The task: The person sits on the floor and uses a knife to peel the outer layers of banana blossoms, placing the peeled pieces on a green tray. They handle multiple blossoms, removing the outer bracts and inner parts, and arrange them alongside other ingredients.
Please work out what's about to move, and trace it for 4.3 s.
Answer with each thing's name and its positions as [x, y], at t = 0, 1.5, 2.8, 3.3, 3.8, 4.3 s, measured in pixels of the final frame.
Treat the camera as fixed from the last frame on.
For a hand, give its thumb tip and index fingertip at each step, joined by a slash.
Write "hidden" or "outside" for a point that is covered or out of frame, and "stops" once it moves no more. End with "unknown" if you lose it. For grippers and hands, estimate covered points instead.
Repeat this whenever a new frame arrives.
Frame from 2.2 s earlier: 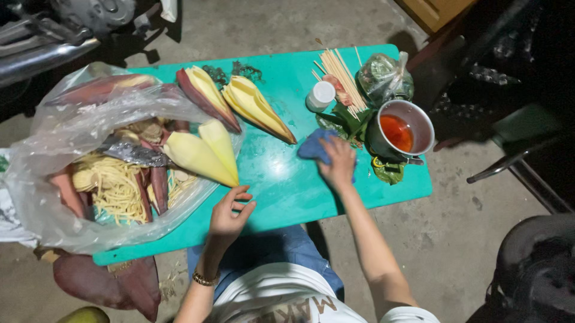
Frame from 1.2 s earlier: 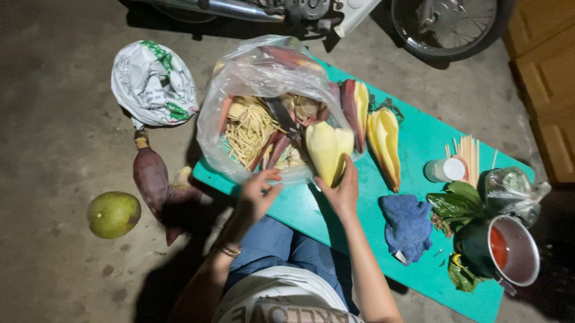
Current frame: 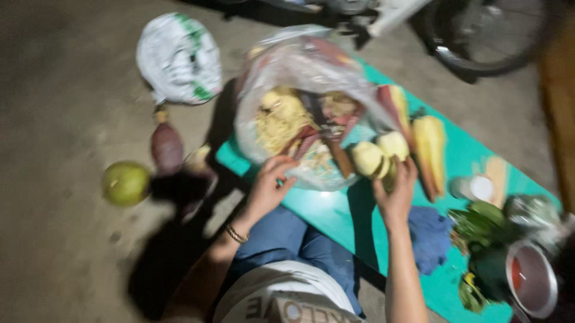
peeled pale yellow blossom core: [367, 159] [377, 164] stops
dark purple banana blossom with stalk: [166, 146] [155, 145] [138, 128] [160, 148] stops
partly peeled reddish banana blossom: [198, 179] [198, 179] [198, 179] [205, 167] [202, 167] [195, 160]
left hand: [294, 179]/[297, 164] [173, 161]/[160, 164] [196, 169]/[185, 172] [217, 193]/[210, 186] [210, 190]/[219, 191] [183, 221]/[194, 221]
right hand: [375, 177]/[395, 154] [266, 175]/[261, 161] [265, 174]/[260, 164] [264, 171]/[260, 163] [262, 170]/[257, 163] [276, 159]/[273, 153]

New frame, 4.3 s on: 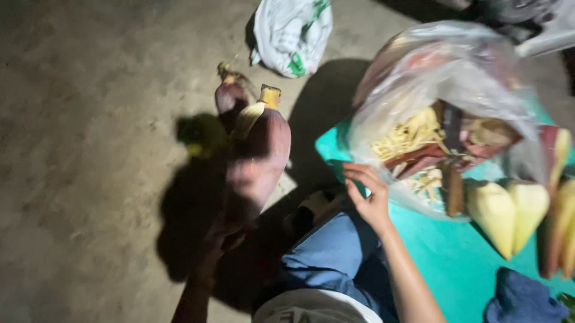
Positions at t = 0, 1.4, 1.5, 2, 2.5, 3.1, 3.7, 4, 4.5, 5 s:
partly peeled reddish banana blossom: [258, 161] [343, 157] [344, 156] [333, 161] [323, 164] [328, 161] [346, 141] [340, 155] [357, 148] [344, 149]
knife with wooden handle: [453, 161] [432, 127] [426, 142] [408, 167] [379, 154] [377, 147] [390, 139] [394, 146] [411, 139] [386, 159]
left hand: [235, 221]/[244, 222] [323, 206]/[311, 163] [321, 204]/[310, 156] [302, 205]/[302, 156] [295, 203]/[291, 155] [297, 203]/[295, 153] [304, 165]/[310, 131] [308, 188]/[316, 147] [338, 180]/[337, 145] [357, 106]/[365, 80]
right hand: [348, 181]/[346, 174] [437, 151]/[451, 147] [432, 167]/[447, 154] [426, 197]/[433, 189] [399, 178]/[408, 159] [388, 173]/[399, 154] [390, 156]/[404, 144] [397, 158]/[403, 142] [419, 148]/[428, 145] [406, 208]/[408, 202]

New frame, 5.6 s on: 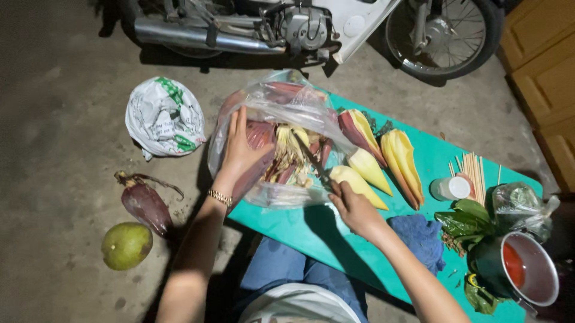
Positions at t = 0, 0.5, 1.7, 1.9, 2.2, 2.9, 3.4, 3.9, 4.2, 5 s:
partly peeled reddish banana blossom: [252, 159] [257, 151] [261, 148] [260, 150] [261, 145] [261, 156] [248, 162] [241, 170] [237, 168] [245, 167]
knife with wooden handle: [314, 161] [313, 161] [288, 155] [290, 159] [287, 142] [285, 139] [286, 141] [336, 194] [373, 214] [362, 238]
left hand: [272, 147]/[241, 104] [274, 157]/[241, 113] [273, 158]/[244, 110] [273, 158]/[250, 112] [273, 158]/[247, 115] [272, 164]/[247, 126] [256, 153]/[226, 120] [240, 188]/[221, 165] [237, 206]/[214, 177] [253, 209]/[244, 207]
right hand: [329, 195]/[337, 192] [314, 177]/[319, 169] [295, 156]/[297, 150] [302, 164]/[303, 159] [289, 152]/[294, 141] [289, 139]/[296, 136] [286, 146]/[295, 140] [345, 230]/[352, 215] [378, 252]/[387, 239] [301, 222]/[299, 214]

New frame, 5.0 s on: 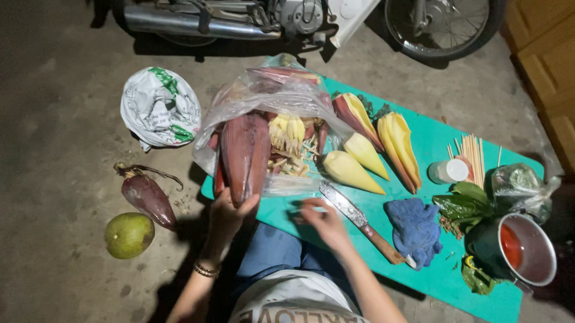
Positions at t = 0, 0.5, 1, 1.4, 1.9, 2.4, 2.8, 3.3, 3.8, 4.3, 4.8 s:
partly peeled reddish banana blossom: [244, 156] [254, 165] [248, 162] [265, 152] [305, 150] [269, 156] [261, 159] [256, 142] [260, 164] [256, 166] [255, 164]
loose red-purple bract: hidden hidden hidden [224, 161] [243, 151] [225, 163] [220, 113] stops
left hand: [254, 198]/[245, 196] [252, 196]/[247, 195] [239, 201]/[224, 167] [232, 182]/[211, 159] [230, 156]/[214, 135] [231, 155]/[218, 139] [207, 145]/[207, 142] [220, 180]/[222, 186] [254, 169]/[258, 162] [271, 197]/[266, 184] [279, 194]/[266, 183]
right hand: [302, 210]/[300, 202] [252, 212]/[252, 198] [251, 214]/[256, 196] [279, 183]/[277, 189] [317, 197]/[313, 179] [285, 184]/[283, 188] [274, 179]/[273, 188] [260, 158]/[268, 159] [268, 196]/[280, 172] [284, 194]/[284, 185] [282, 199]/[285, 176]

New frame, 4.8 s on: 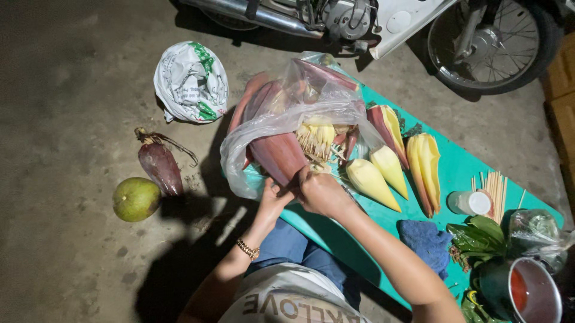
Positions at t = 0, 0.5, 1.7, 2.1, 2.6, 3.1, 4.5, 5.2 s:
partly peeled reddish banana blossom: [279, 154] [277, 155] [256, 160] [266, 156] [299, 157] [299, 164] [318, 161] [323, 159]
loose red-purple bract: hidden [282, 139] [326, 107] [318, 102] hidden hidden hidden hidden
left hand: [295, 189]/[284, 175] [300, 171]/[294, 161] [234, 190]/[260, 198] [248, 191]/[269, 200] [299, 193]/[303, 183] [300, 197]/[285, 158] [316, 223]/[314, 185] [322, 208]/[324, 190]
right hand: [300, 193]/[308, 171] [307, 164]/[310, 159] [357, 113]/[352, 97] [294, 146]/[289, 157] [315, 180]/[310, 173] [314, 200]/[318, 174] [317, 214]/[322, 189] [316, 207]/[326, 189]

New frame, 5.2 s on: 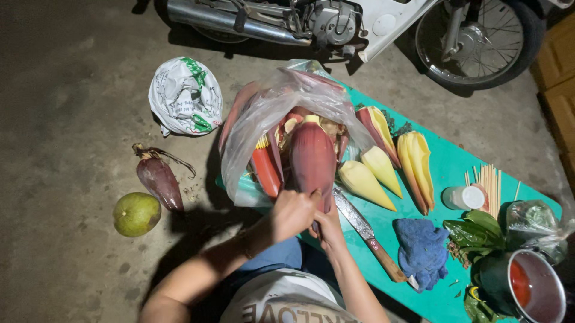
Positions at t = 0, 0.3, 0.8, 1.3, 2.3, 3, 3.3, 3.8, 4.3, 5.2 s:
partly peeled reddish banana blossom: [313, 161] [302, 163] [279, 164] [267, 150] [281, 157] [285, 162] [280, 154] [259, 152] [266, 154] [281, 162]
knife with wooden handle: [367, 233] [367, 233] [367, 233] [359, 226] [314, 161] [311, 160] [319, 160] [309, 128] [321, 103] [320, 163]
left hand: [313, 209]/[315, 192] [296, 216]/[298, 195] [292, 193]/[268, 159] [258, 183]/[242, 138] [293, 174]/[270, 139] [300, 173]/[276, 140] [294, 165]/[269, 139] [273, 167]/[249, 137] [278, 153]/[249, 125] [286, 187]/[253, 142]
right hand: [308, 209]/[317, 191] [301, 211]/[319, 189] [306, 225]/[313, 204] [368, 259]/[378, 242] [340, 203]/[345, 193] [323, 172]/[326, 166] [332, 188]/[341, 167] [315, 156]/[309, 126] [322, 127]/[324, 111] [331, 199]/[338, 188]

